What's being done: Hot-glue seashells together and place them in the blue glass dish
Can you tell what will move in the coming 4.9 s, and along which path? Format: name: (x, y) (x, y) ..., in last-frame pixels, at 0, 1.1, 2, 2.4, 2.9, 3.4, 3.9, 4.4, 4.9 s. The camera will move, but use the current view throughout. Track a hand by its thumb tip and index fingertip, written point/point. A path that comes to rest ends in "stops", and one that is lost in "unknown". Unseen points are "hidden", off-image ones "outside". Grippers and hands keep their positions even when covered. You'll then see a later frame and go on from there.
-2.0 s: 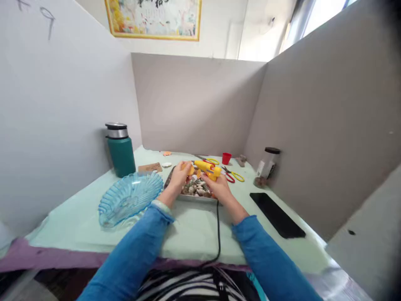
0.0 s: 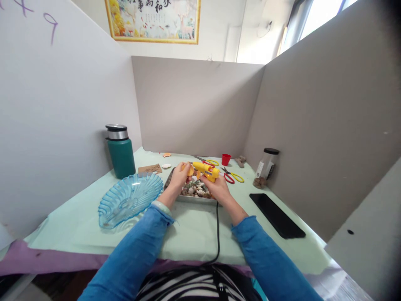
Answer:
right hand: (201, 176)/(201, 177) (201, 177)/(202, 179) (201, 176)/(203, 180) (201, 176)/(203, 182) (201, 176)/(202, 180) (201, 176)/(202, 180) (201, 176)/(204, 181) (202, 175)/(208, 182) (204, 173)/(207, 177)

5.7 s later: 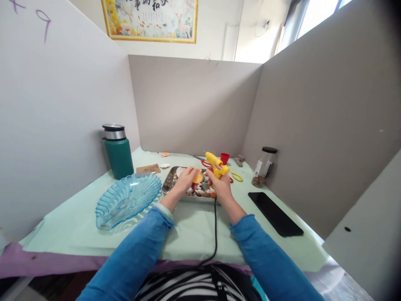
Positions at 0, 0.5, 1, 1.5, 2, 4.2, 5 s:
yellow hot glue gun: (217, 165) (216, 165) (216, 164) (216, 165) (210, 154) (216, 169) (212, 175)
orange seashell piece: (197, 177) (199, 178) (199, 178) (199, 179) (191, 174) (141, 182) (143, 190)
left hand: (200, 168)/(198, 175) (204, 169)/(200, 175) (204, 170)/(200, 175) (204, 169)/(200, 175) (197, 170)/(192, 174) (138, 183)/(137, 184) (143, 194)/(142, 186)
right hand: (206, 170)/(208, 169) (205, 172)/(207, 170) (206, 172)/(208, 170) (205, 172)/(207, 171) (200, 161)/(205, 163) (206, 176)/(210, 180) (206, 182)/(209, 185)

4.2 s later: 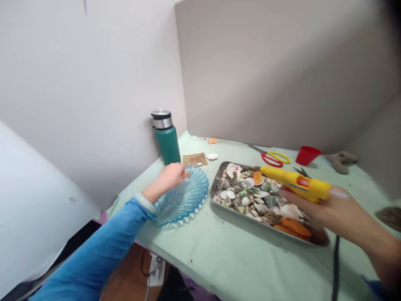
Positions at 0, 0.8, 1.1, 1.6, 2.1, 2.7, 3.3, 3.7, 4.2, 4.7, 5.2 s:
yellow hot glue gun: (302, 185) (291, 191) (288, 189) (286, 190) (287, 191) (317, 188) (302, 193) stops
orange seashell piece: (187, 175) (188, 182) (188, 180) (189, 170) (190, 171) (239, 176) (256, 184) (252, 183) (257, 185) (253, 183) (253, 183)
left hand: (184, 175)/(183, 175) (188, 188)/(188, 177) (190, 189)/(187, 174) (191, 175)/(189, 168) (193, 176)/(190, 167) (241, 174)/(241, 169) (256, 176)/(264, 177) (250, 174)/(259, 175) (260, 180)/(258, 178) (256, 178)/(254, 177) (251, 177)/(250, 176)
right hand: (280, 193)/(285, 197) (278, 200)/(280, 203) (278, 200)/(278, 200) (277, 200)/(279, 201) (277, 201)/(281, 204) (295, 196)/(285, 194) (285, 201)/(280, 199) stops

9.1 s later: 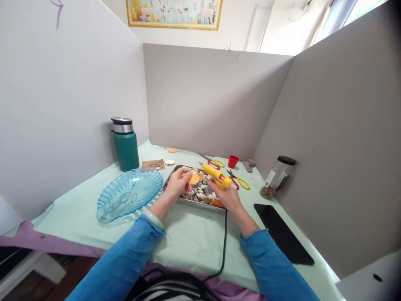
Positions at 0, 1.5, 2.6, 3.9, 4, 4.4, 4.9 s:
orange seashell piece: (194, 177) (198, 184) (198, 183) (197, 184) stops
left hand: (196, 172)/(191, 174) (203, 176)/(200, 179) (203, 176)/(201, 178) (201, 174)/(197, 179) (201, 173)/(198, 179) (202, 175)/(198, 179) (205, 178)/(198, 180)

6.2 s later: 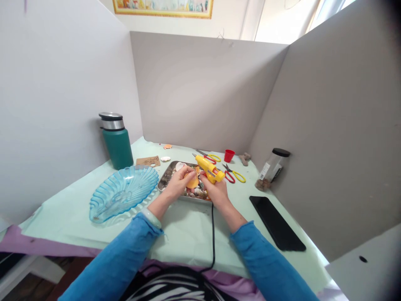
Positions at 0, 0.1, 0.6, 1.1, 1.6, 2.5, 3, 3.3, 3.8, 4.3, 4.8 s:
orange seashell piece: (193, 181) (193, 181) (189, 174) stops
left hand: (199, 172)/(194, 175) (198, 172)/(194, 175) (192, 167)/(189, 168) stops

